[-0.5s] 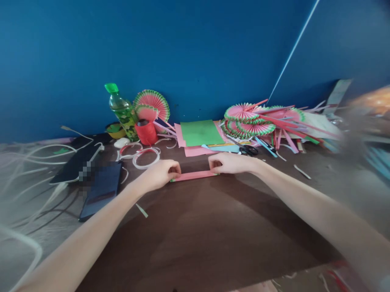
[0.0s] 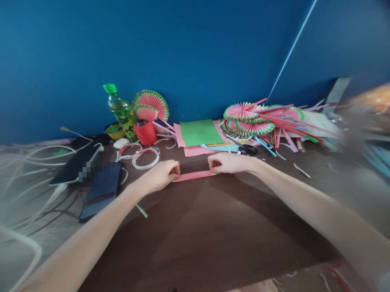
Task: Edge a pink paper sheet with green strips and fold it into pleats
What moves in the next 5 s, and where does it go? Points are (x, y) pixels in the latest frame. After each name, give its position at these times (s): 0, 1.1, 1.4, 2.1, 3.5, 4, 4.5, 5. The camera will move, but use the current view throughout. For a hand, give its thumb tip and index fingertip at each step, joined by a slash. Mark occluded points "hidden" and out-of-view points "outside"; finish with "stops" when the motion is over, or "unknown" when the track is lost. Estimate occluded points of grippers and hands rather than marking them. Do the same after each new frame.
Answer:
left hand: (178, 176)/(176, 178) (177, 175)/(178, 177) (177, 176)/(186, 176) (184, 180)/(185, 175) (178, 174)/(181, 176) (177, 174)/(179, 177) stops
right hand: (214, 172)/(215, 172) (215, 173)/(215, 172) (213, 173)/(213, 172) (210, 181)/(202, 173) (213, 170)/(211, 172) (214, 171)/(215, 173) stops

